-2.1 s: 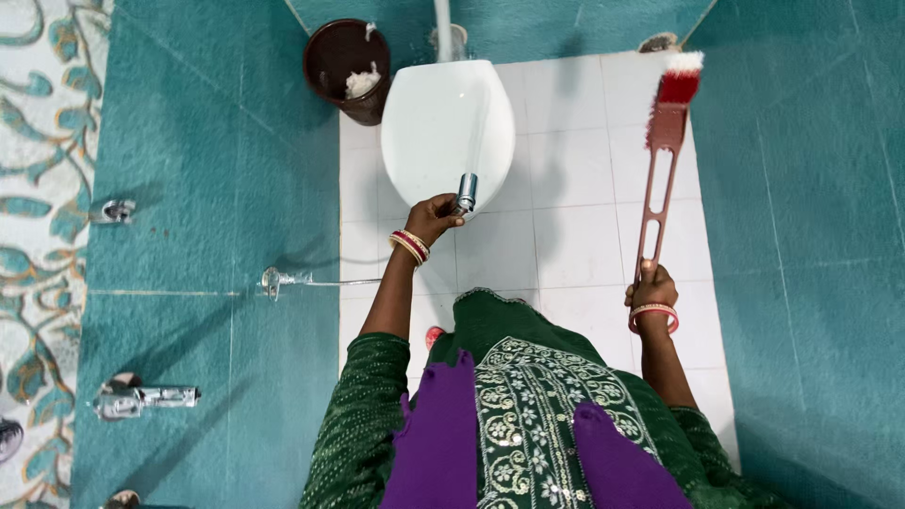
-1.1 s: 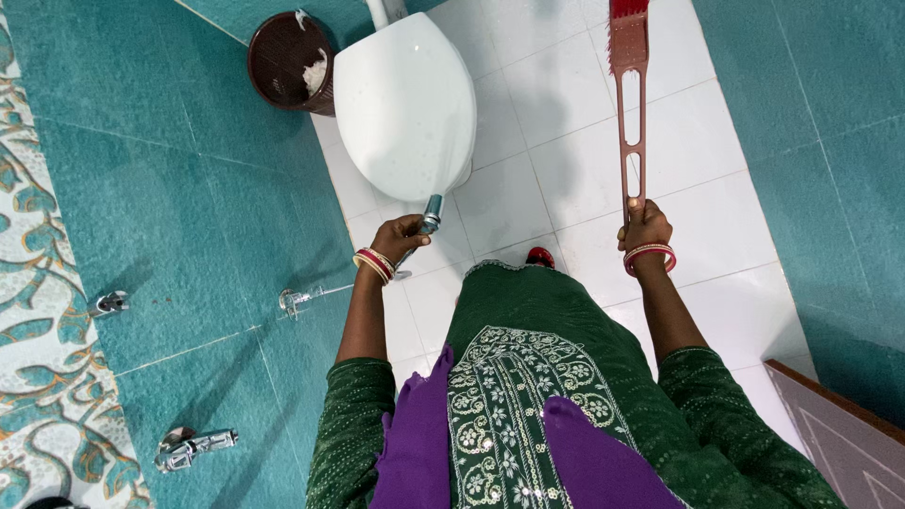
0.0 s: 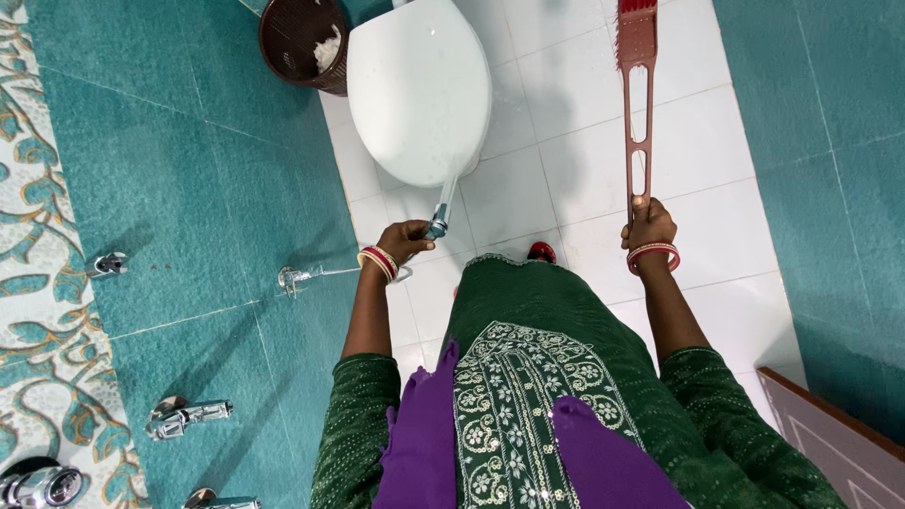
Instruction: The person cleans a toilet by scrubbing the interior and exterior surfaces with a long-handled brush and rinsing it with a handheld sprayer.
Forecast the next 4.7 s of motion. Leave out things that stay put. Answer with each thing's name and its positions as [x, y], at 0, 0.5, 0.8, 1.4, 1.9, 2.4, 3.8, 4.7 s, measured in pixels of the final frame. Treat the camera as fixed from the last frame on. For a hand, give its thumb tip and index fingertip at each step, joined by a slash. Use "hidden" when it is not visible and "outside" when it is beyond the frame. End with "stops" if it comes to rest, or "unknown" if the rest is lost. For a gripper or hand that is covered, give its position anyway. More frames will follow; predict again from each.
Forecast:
chrome handheld sprayer: [438, 223] [434, 228] [435, 236] [420, 236] [416, 218] [425, 176] [449, 166] [457, 180]
red long-handled toilet brush: [638, 93] [642, 94] [639, 92] [626, 89] [627, 79] [637, 50] [655, 56] [662, 53]
left hand: [434, 246]/[433, 228] [428, 250]/[428, 235] [429, 260]/[427, 245] [422, 258]/[419, 246] [417, 240]/[413, 224] [428, 204]/[420, 183] [448, 195]/[444, 170] [455, 205]/[453, 181]
right hand: [636, 193]/[628, 208] [639, 193]/[630, 209] [638, 191]/[631, 209] [637, 192]/[631, 210] [640, 187]/[634, 204] [645, 169]/[639, 186] [654, 173]/[645, 193] [661, 171]/[652, 192]

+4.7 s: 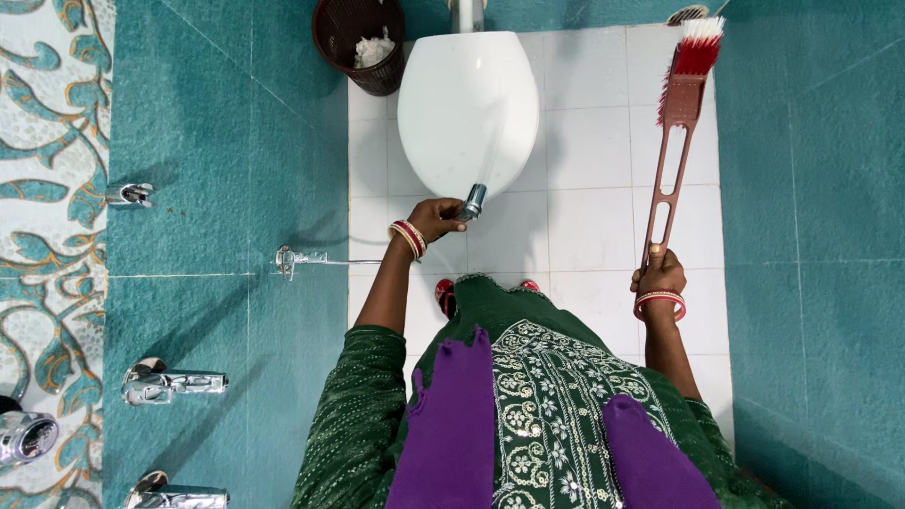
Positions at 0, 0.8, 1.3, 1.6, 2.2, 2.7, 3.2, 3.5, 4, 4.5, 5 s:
chrome handheld sprayer: [472, 205] [481, 224] [463, 235] [460, 247] [442, 244] [448, 231] [454, 212] [486, 241] [494, 239] [494, 232] [464, 229]
red long-handled toilet brush: [674, 143] [670, 146] [666, 153] [665, 155] [672, 152] [672, 140] [674, 142] [675, 146] [692, 154] stops
left hand: [466, 227]/[467, 205] [468, 245]/[473, 225] [453, 259]/[457, 244] [450, 269]/[453, 253] [437, 268]/[435, 252] [442, 254]/[440, 240] [449, 234]/[448, 215] [475, 262]/[477, 246] [484, 257]/[483, 243] [482, 251]/[481, 238] [456, 249]/[456, 236]
right hand: [656, 240]/[643, 258] [654, 240]/[643, 254] [656, 248]/[643, 259] [656, 247]/[643, 260] [659, 245]/[648, 263] [662, 240]/[652, 256] [661, 245]/[649, 256] [660, 246]/[647, 258] [670, 253]/[657, 265] stops

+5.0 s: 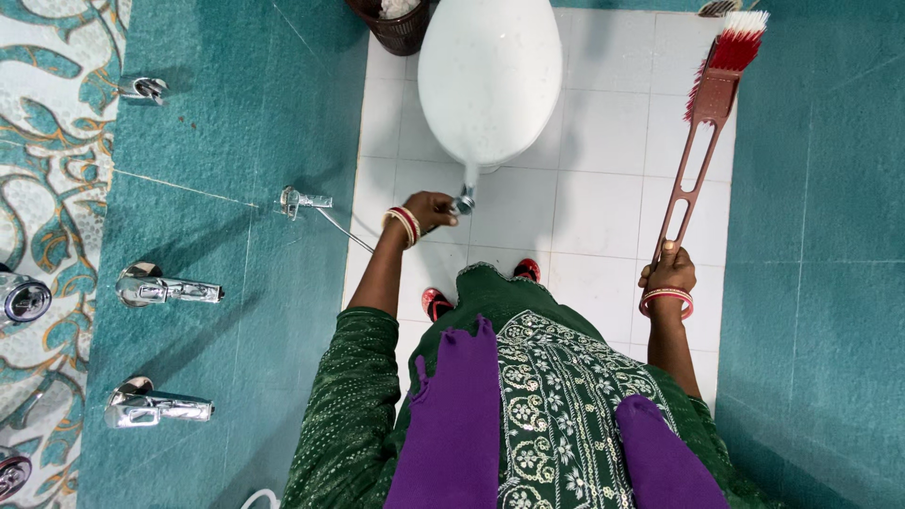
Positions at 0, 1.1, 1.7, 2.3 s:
chrome handheld sprayer: [464, 202] [465, 168] [499, 171] [481, 205]
left hand: [454, 221]/[455, 209] [458, 194]/[459, 174] [487, 197]/[490, 173] [469, 229]/[471, 211]

